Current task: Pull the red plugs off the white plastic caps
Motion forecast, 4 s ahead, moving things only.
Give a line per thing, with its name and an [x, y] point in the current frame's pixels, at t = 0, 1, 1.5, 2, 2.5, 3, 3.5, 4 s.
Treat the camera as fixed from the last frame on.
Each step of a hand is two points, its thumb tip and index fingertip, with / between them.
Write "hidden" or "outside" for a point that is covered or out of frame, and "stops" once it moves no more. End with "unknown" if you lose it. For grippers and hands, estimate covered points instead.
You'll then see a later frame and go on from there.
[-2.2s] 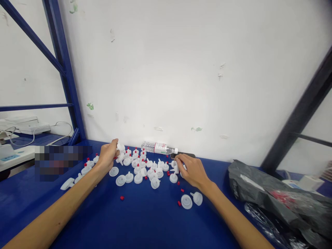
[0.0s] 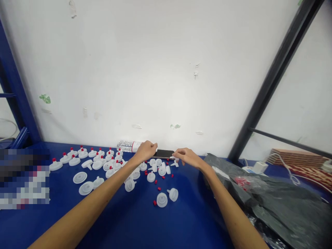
white plastic cap: [175, 163] [177, 174] stops
left hand: [159, 144]/[157, 145] [159, 147]/[157, 150] [132, 136]/[129, 138] [117, 136]/[115, 137] [108, 166]/[105, 166] [97, 156]/[101, 156] [102, 160]/[100, 159] [102, 161]/[102, 158]
right hand: [172, 154]/[175, 160] [178, 161]/[182, 172] [178, 153]/[182, 165] [176, 148]/[180, 158] [117, 155]/[113, 149] [100, 158]/[110, 147] [101, 158]/[108, 156] [101, 160]/[108, 164]

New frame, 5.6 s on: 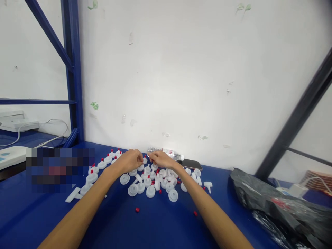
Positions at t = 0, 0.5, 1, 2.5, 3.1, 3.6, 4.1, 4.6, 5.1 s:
white plastic cap: hidden hidden hidden hidden hidden hidden hidden [140, 152] [181, 152]
left hand: [145, 163]/[140, 163] [144, 163]/[140, 162] [144, 160]/[141, 160] [137, 149]/[137, 153] [124, 153]/[117, 148] [123, 157]/[118, 154] unknown
right hand: [147, 153]/[152, 163] [151, 150]/[151, 162] [154, 163]/[156, 163] [144, 158]/[144, 155] [148, 156]/[152, 162] [158, 156]/[164, 161] [157, 160]/[164, 164] [159, 145]/[165, 154] [181, 146]/[179, 153]

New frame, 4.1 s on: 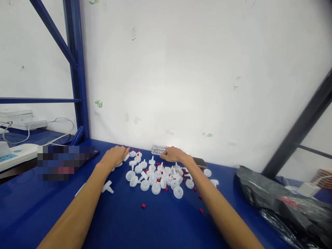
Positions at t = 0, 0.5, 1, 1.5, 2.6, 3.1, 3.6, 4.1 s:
white plastic cap: hidden [145, 150] [186, 150] [193, 155] [213, 167] [213, 170] hidden hidden
right hand: [162, 157]/[168, 161] [163, 142]/[170, 151] [187, 143]/[184, 150] [193, 150]/[194, 160] [212, 161]/[215, 164] [210, 158]/[214, 170] [217, 155]/[216, 163] [217, 156]/[216, 164]

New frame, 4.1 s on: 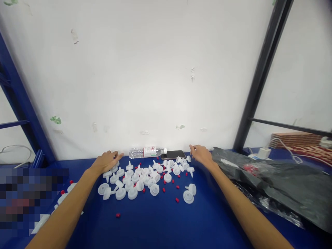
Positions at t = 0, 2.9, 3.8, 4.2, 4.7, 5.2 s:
left hand: [123, 155]/[117, 157] [169, 140]/[171, 142] unknown
right hand: [191, 146]/[192, 153] [171, 143]/[173, 139] [173, 142]/[168, 143] [174, 143]/[170, 144] [175, 141]/[170, 144] [172, 143]/[173, 154]

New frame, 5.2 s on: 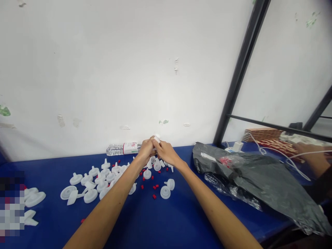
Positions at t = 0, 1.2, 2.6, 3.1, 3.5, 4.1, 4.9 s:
white plastic cap: [157, 139] [166, 138] hidden hidden hidden hidden hidden
left hand: [158, 136]/[159, 138] [152, 138]/[150, 140] [151, 140]/[150, 141] [152, 139]/[151, 140] [153, 138]/[152, 139] [29, 177]/[33, 179] [50, 172]/[27, 191]
right hand: [151, 139]/[153, 151] [160, 138]/[160, 136] [170, 139]/[173, 149] [171, 139]/[174, 151] [173, 138]/[176, 147] [171, 139]/[171, 148] [170, 141]/[170, 148]

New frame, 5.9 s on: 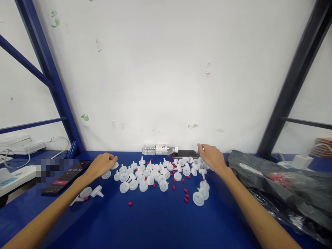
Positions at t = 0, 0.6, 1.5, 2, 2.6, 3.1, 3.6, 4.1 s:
left hand: [118, 157]/[110, 165] [119, 164]/[114, 165] [133, 162]/[127, 169] [134, 152]/[131, 161] [109, 146]/[110, 152] [122, 148]/[115, 138] [131, 156]/[121, 144] [132, 153]/[133, 148]
right hand: [200, 145]/[201, 152] [200, 146]/[200, 153] [200, 146]/[200, 152] [201, 144]/[202, 151] [214, 147]/[215, 153] [211, 146]/[213, 153] [214, 146]/[214, 153] [205, 143]/[206, 152]

